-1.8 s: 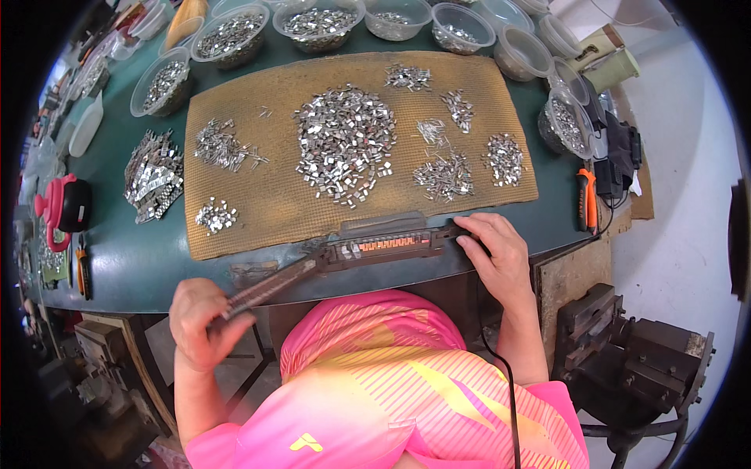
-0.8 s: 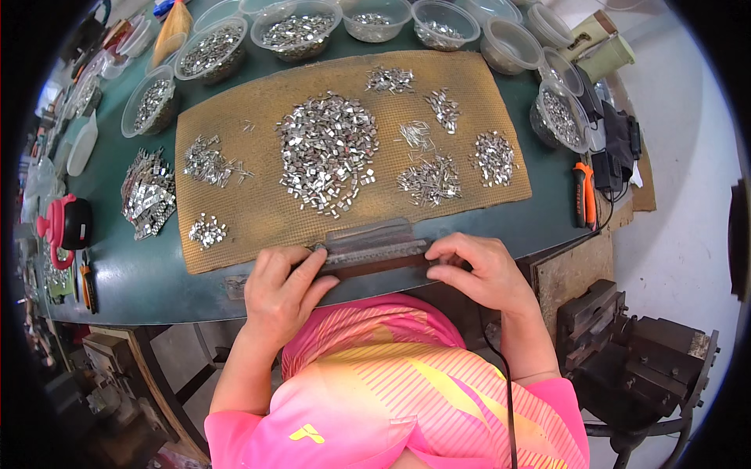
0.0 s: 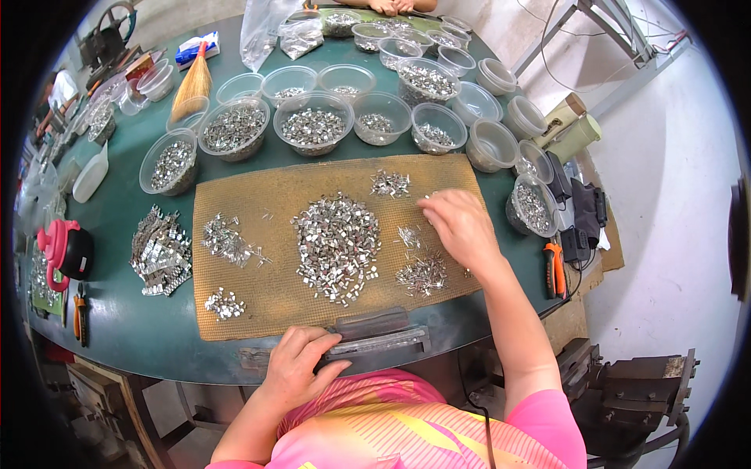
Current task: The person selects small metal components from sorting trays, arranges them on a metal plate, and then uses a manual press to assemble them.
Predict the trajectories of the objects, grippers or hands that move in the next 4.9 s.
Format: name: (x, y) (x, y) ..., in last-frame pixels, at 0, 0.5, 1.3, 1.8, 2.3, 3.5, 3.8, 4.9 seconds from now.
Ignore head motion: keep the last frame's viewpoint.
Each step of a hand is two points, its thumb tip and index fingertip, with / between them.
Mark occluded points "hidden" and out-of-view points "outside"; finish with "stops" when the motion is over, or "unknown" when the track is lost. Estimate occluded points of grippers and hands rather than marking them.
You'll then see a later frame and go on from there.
left hand: (345, 363)/(338, 338) (339, 350)/(333, 331) (254, 244)/(250, 239) (251, 284)/(246, 271) (268, 310)/(264, 293) (360, 348)/(363, 343) (350, 353)/(356, 344) (269, 269)/(264, 264)
right hand: (426, 215)/(424, 207) (417, 199)/(418, 195) (431, 273)/(429, 266) (418, 338)/(418, 330) (420, 338)/(415, 332) (451, 284)/(451, 278) (445, 281)/(447, 277) (415, 338)/(415, 330)

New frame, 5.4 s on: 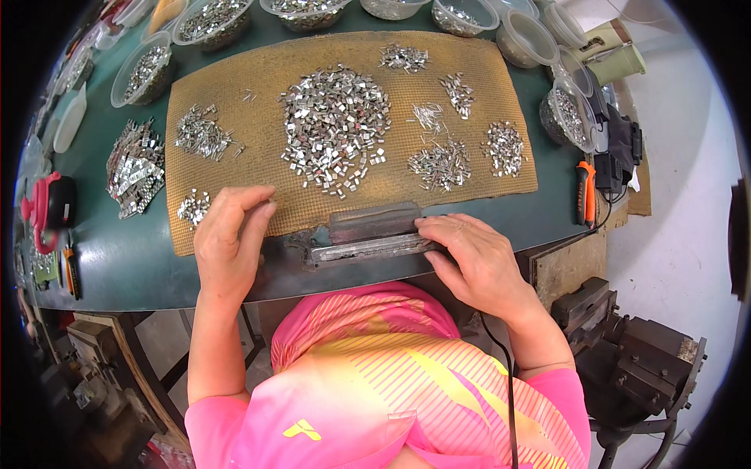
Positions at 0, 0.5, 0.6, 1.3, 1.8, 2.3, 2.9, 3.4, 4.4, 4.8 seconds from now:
left hand: (268, 207)/(266, 190) (285, 220)/(282, 212) (293, 220)/(291, 214) (364, 260)/(364, 251) (358, 265)/(363, 248) (249, 159)/(238, 151) (230, 168)/(222, 166) (251, 200)/(245, 185) (328, 233)/(330, 227) (343, 245)/(343, 237)
right hand: (431, 253)/(427, 237) (454, 226)/(453, 212) (469, 197)/(470, 184) (477, 176)/(482, 172) (467, 198)/(469, 190) (453, 220)/(453, 211) (418, 252)/(416, 240) (418, 250)/(416, 242) (428, 248)/(427, 229) (467, 173)/(473, 168)

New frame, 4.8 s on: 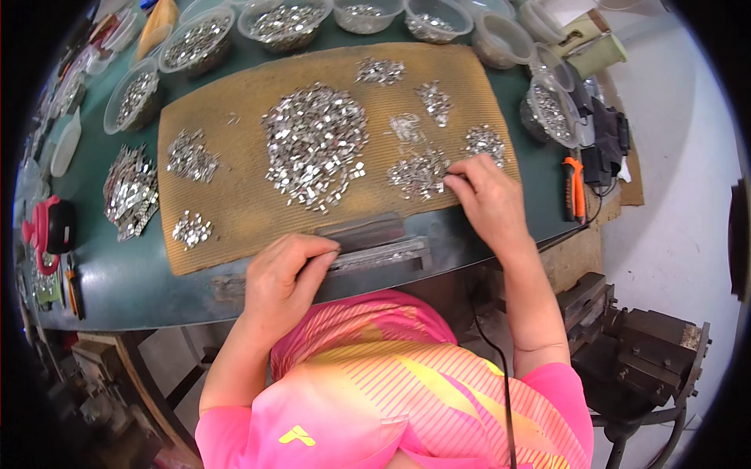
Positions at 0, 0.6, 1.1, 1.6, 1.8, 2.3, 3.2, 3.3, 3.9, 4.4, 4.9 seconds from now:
left hand: (330, 257)/(330, 249) (356, 267)/(357, 260) (356, 278)/(359, 259) (357, 277)/(358, 257) unknown
right hand: (449, 178)/(455, 173) (460, 181)/(468, 177) (438, 226)/(430, 216) (398, 257)/(396, 248) (398, 254)/(396, 246) (398, 262)/(392, 249) (422, 251)/(416, 243) (424, 251)/(416, 243) (300, 172)/(283, 159) (286, 195)/(254, 183) (252, 167)/(253, 159)

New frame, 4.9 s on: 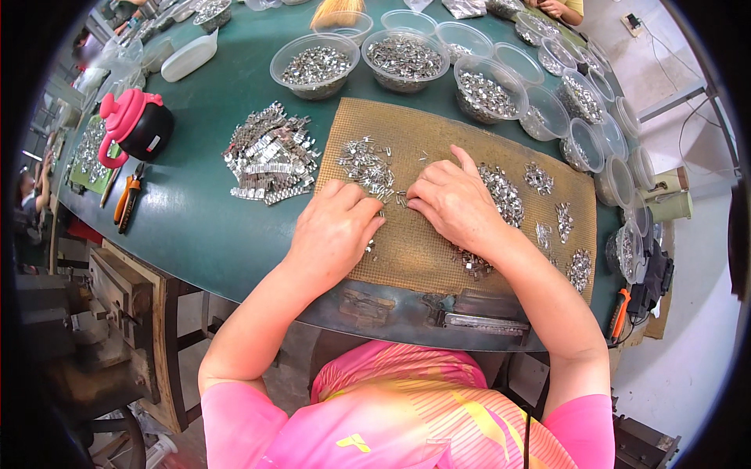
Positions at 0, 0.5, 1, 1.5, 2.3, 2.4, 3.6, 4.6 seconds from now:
left hand: (376, 219)/(377, 206) (379, 220)/(378, 215) (393, 253)/(403, 229) (439, 296)/(447, 289) (473, 333)/(479, 325) (472, 333)/(480, 324) (394, 194)/(395, 183) (371, 188)/(372, 175)
right hand: (412, 204)/(414, 197) (485, 257)/(485, 250) (501, 326)/(502, 323) (497, 333)/(500, 320) (502, 312)/(500, 300) (499, 306)/(497, 293) (498, 267)/(498, 257) (492, 334)/(493, 324)

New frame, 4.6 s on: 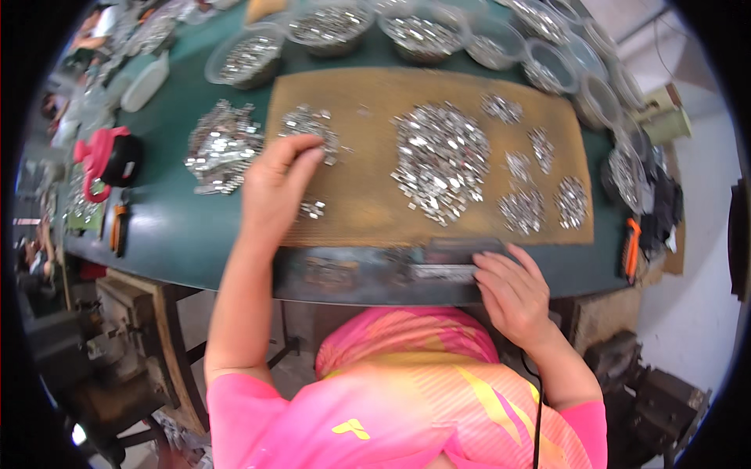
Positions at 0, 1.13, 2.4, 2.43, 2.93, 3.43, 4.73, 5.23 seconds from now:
long hinged metal jig: (452, 273) (452, 273) (452, 273) (452, 273) (452, 273) (478, 274) (599, 389) (605, 381)
left hand: (316, 155)/(315, 142) (332, 172)/(326, 155) (330, 168)/(329, 161) (328, 164)/(327, 157) (397, 246)/(413, 225) (417, 291)/(445, 269) (592, 360)/(608, 354) (556, 384)/(572, 370)
right hand: (482, 286)/(479, 276) (400, 173)/(396, 166) (475, 281)/(474, 269) (476, 282)/(474, 267) (503, 291)/(507, 267) (498, 303)/(507, 258) (548, 406)/(572, 407) (550, 365)/(598, 375)

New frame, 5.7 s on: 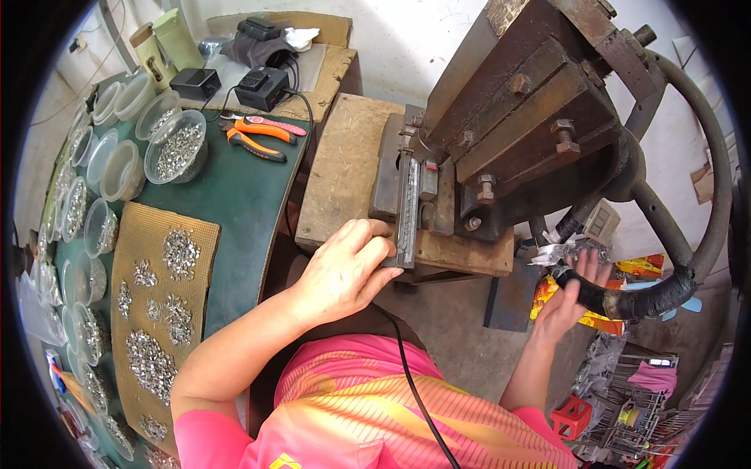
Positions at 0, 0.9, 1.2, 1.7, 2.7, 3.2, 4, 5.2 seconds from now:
long hinged metal jig: (408, 213) (430, 192) (432, 192) (425, 186) (427, 187) (423, 181) (423, 180) (405, 191)
left hand: (395, 273)/(386, 254) (412, 228)/(405, 208) (417, 224)/(413, 202) (420, 225)/(418, 190) (426, 227)/(418, 175) (426, 225)/(417, 174) (426, 225)/(417, 176) (423, 230)/(402, 171)
right hand: (568, 273)/(593, 259) (712, 234)/(703, 206) (716, 232)/(705, 205) (714, 236)/(704, 207) (703, 224)/(700, 210) (663, 267)/(671, 257) (682, 251)/(685, 238) (645, 262)/(654, 257)

